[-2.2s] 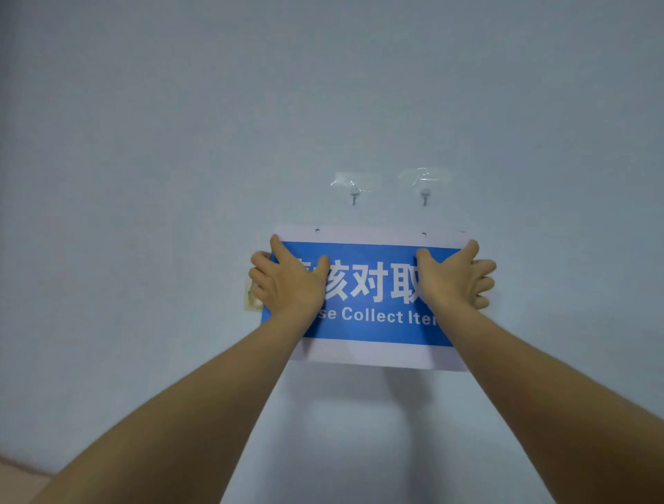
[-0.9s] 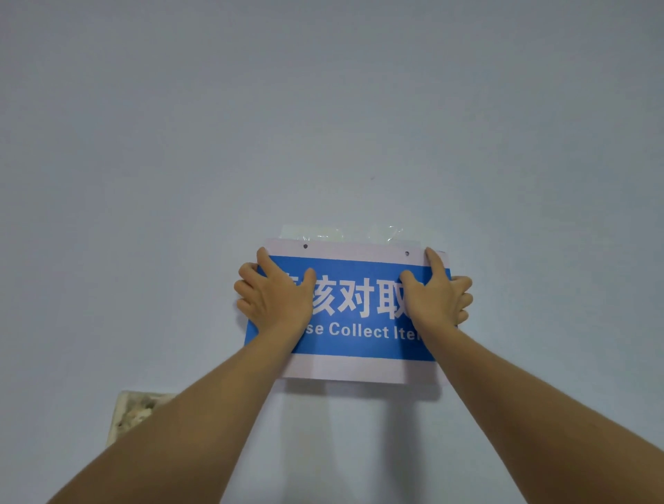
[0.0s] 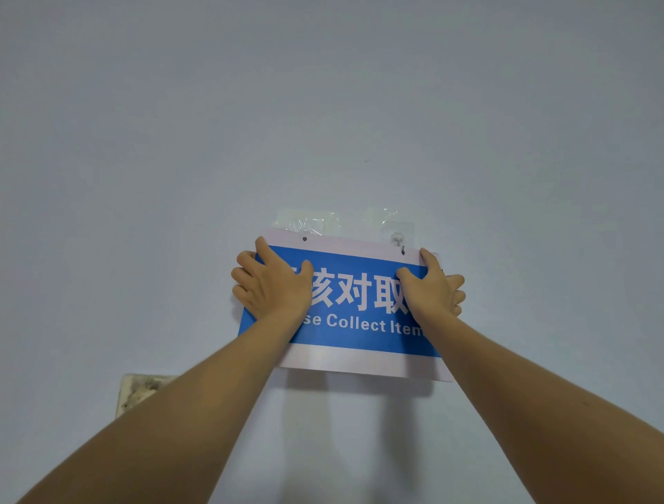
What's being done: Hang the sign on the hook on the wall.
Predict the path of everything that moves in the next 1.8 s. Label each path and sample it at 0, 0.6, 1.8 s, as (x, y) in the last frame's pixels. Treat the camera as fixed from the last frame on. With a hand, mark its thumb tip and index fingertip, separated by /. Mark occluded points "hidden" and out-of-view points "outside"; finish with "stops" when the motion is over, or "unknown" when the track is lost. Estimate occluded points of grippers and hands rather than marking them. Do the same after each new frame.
left hand: (303, 259)/(259, 241) (305, 254)/(263, 236) (301, 279)/(256, 259)

